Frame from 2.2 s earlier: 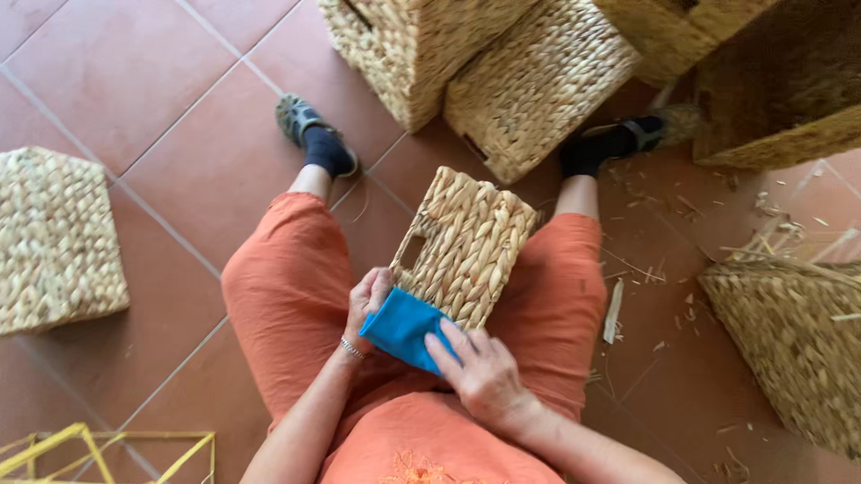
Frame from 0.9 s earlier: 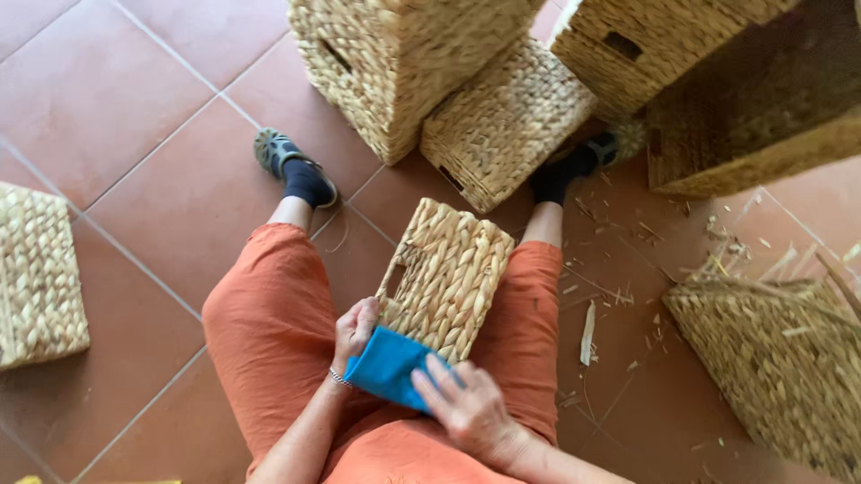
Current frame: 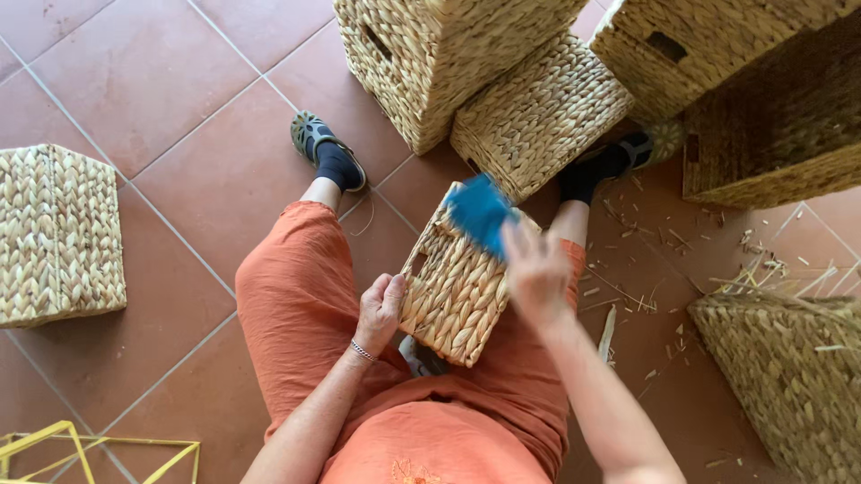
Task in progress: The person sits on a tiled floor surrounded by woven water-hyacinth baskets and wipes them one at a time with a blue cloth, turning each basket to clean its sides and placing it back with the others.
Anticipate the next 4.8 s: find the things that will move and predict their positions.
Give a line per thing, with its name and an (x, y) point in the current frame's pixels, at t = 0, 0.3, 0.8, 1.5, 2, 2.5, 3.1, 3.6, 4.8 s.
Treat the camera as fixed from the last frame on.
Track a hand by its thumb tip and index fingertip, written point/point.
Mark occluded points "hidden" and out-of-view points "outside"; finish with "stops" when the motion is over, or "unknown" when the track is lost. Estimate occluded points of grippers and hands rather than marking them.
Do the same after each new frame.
blue cloth: (482, 215) (440, 269) (483, 196) (487, 193) (431, 310) (421, 318) (526, 204) (524, 272) (389, 282)
small woven basket: (464, 278) (461, 280) (458, 277) (461, 275) (468, 264) (466, 267) (451, 283) (450, 295) (435, 273)
left hand: (400, 279)/(404, 293) (391, 284)/(398, 299) (394, 281)/(403, 293) (397, 280)/(411, 284) (396, 281)/(404, 298) (391, 282)/(403, 289) (398, 266)/(403, 263) (413, 257)/(421, 268) (352, 278)/(360, 284)
right hand: (513, 250)/(504, 225) (480, 320)/(467, 286) (507, 241)/(503, 207) (508, 235)/(505, 204) (478, 338)/(463, 308) (469, 353)/(458, 318) (531, 233)/(539, 208) (535, 300)/(531, 273) (442, 308)/(428, 284)

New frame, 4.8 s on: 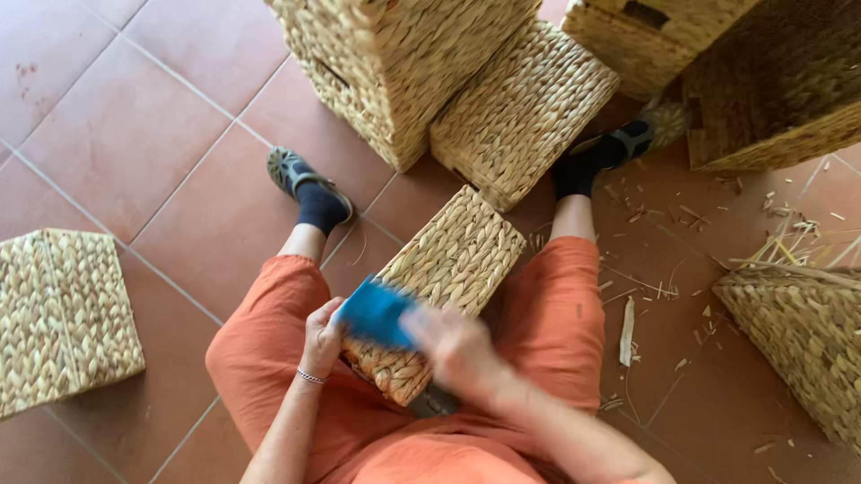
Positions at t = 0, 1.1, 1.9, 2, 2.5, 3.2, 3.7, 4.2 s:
blue cloth: (378, 315) (439, 263) (377, 353) (379, 352) (434, 277) (429, 275) (546, 226) (597, 242)
small woven basket: (433, 289) (435, 296) (449, 277) (450, 276) (444, 290) (444, 290) (445, 283) (466, 242)
left hand: (349, 307)/(359, 312) (358, 308)/(372, 321) (367, 300)/(378, 317) (367, 298)/(377, 317) (364, 299)/(376, 315) (363, 300)/(377, 313) (372, 284)/(385, 300) (329, 268)/(364, 261)
right hand: (437, 332)/(419, 311) (471, 304)/(459, 283) (433, 368)/(413, 343) (436, 363)/(414, 343) (471, 322)/(457, 301) (467, 316)/(454, 298) (544, 248)/(555, 230) (594, 260)/(597, 247)

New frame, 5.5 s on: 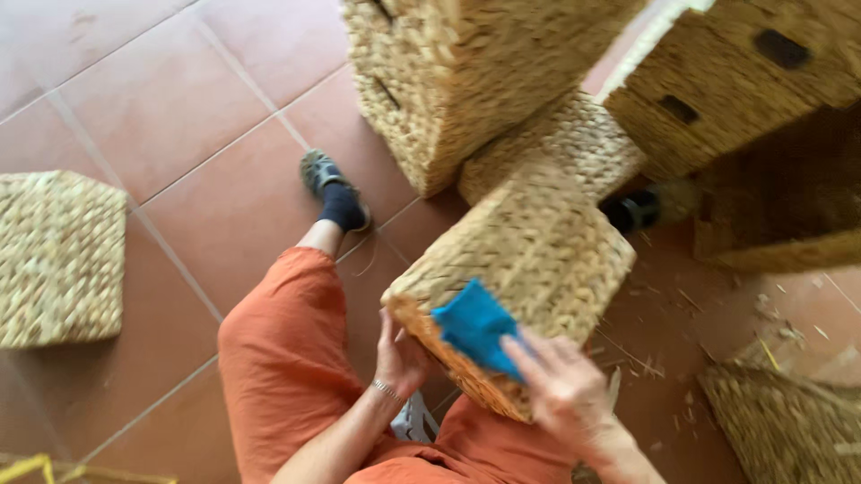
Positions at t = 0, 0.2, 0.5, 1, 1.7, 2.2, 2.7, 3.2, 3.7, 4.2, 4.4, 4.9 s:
blue cloth: (479, 328) (592, 235) (644, 267) (595, 202) (312, 265) (296, 321) (324, 304) (298, 292) (281, 293) (582, 278) (595, 280) (579, 284)
small woven basket: (511, 282) (508, 292) (545, 262) (433, 231) (7, 201) outside outside outside outside stops
small woven basket: (565, 148) (565, 148) (565, 148) (565, 148) (565, 148) (565, 148) (565, 148) (565, 148) (565, 148) (565, 148) (565, 148) (553, 190)
left hand: (380, 309)/(433, 302) (388, 286)/(430, 281) (433, 237)/(454, 258) (226, 296)/(268, 272) outside outside outside outside (54, 312)/outside (367, 269)/(372, 263) (451, 271)/(440, 260) (513, 227)/(468, 221)
right hand: (546, 363)/(522, 335) (605, 277)/(604, 255) (629, 272)/(637, 257) (587, 216)/(593, 205) (329, 275)/(327, 269) (311, 330)/(309, 309) (340, 310)/(337, 298) (315, 295)/(309, 290) (301, 298)/(291, 302) (576, 288)/(579, 284) (596, 291)/(596, 285) (586, 298)/(590, 284)

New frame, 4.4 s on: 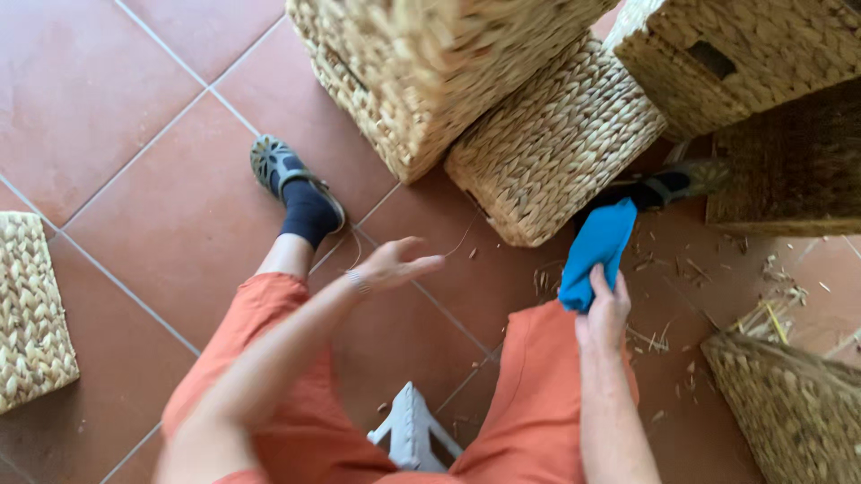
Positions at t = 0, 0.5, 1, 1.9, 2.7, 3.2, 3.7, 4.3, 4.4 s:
blue cloth: (597, 251) (582, 262) (571, 264) (484, 259) (518, 268) (430, 298) (351, 330) (411, 327) (361, 380)
small woven basket: (554, 141) (545, 149) (449, 244) (411, 312) (407, 307) (407, 311) (407, 301) (401, 306) (402, 306)
left hand: (439, 261)/(425, 242) (504, 197)/(451, 187) (409, 290)/(364, 268) (343, 324)/(313, 305) (333, 318)/(317, 296) (320, 314)/(317, 297) (319, 301)/(327, 289) (292, 298)/(310, 290) (289, 302)/(310, 295)
right hand: (599, 265)/(597, 256) (590, 279)/(593, 259) (560, 286)/(569, 269) (487, 295)/(492, 277) (506, 294)/(516, 279) (458, 335)/(453, 320) (390, 369)/(389, 343) (428, 372)/(435, 344) (399, 408)/(396, 382)

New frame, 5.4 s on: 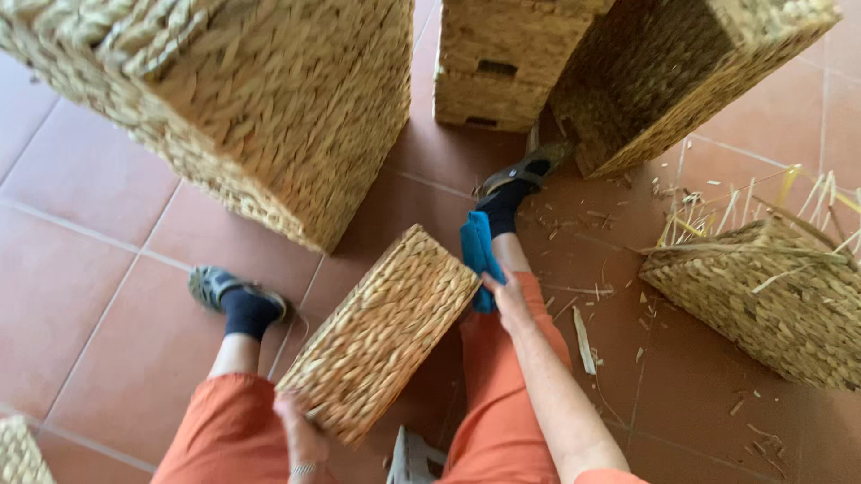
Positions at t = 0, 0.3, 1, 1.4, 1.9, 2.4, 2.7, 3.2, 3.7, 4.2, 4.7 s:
blue cloth: (480, 258) (452, 242) (412, 234) (357, 306) (335, 383) (391, 248) (346, 358) (343, 361) (406, 239) (359, 326) (340, 365)
small woven basket: (379, 333) (388, 317) (396, 309) (394, 302) (392, 295) (396, 300) (399, 293) (400, 296) (395, 307) (395, 297) (395, 288)
left hand: (308, 396)/(298, 374) (308, 379)/(315, 362) (318, 364)/(329, 352) (318, 365)/(329, 353) (308, 363)/(336, 350) (308, 363)/(311, 354) (309, 366)/(312, 353) (308, 370)/(309, 353) (304, 366)/(312, 351) (316, 357)/(321, 346) (327, 356)/(310, 345)
right hand: (482, 266)/(488, 248) (464, 283)/(466, 256) (428, 271)/(417, 246) (401, 313)/(391, 311) (381, 391)/(357, 371) (411, 282)/(405, 263) (394, 360)/(374, 353) (386, 384)/(366, 358) (421, 277)/(419, 245) (407, 329)/(387, 315) (391, 377)/(364, 353)

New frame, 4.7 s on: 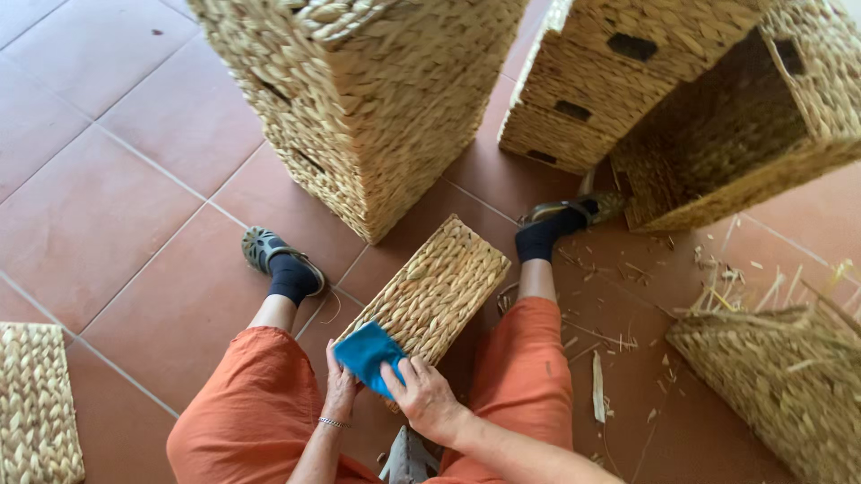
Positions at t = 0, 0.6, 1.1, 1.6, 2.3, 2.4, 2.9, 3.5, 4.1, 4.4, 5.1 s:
blue cloth: (370, 356) (488, 231) (503, 271) (390, 355) (431, 317) (385, 372) (446, 275) (442, 243) (446, 238) (398, 398) (397, 398)
small woven basket: (428, 298) (426, 303) (452, 300) (437, 328) (400, 353) (389, 331) (403, 325) (431, 320) (431, 318) (444, 314) (441, 315)
left hand: (352, 347)/(335, 333) (351, 341)/(332, 335) (336, 322)/(359, 324) (349, 330)/(360, 325) (327, 352)/(335, 352) (315, 338)/(323, 335) (339, 362)/(345, 368) (373, 347)/(383, 355) (374, 349)/(384, 361) (372, 348)/(380, 371) (365, 349)/(377, 377)
right hand: (414, 381)/(395, 350) (490, 236)/(493, 222) (514, 305)/(512, 271) (447, 378)/(425, 347) (448, 373)/(446, 357) (416, 425)/(412, 405) (463, 329)/(460, 292) (469, 288)/(458, 254) (476, 273)/(466, 243) (442, 427)/(421, 390) (442, 427)/(420, 392)

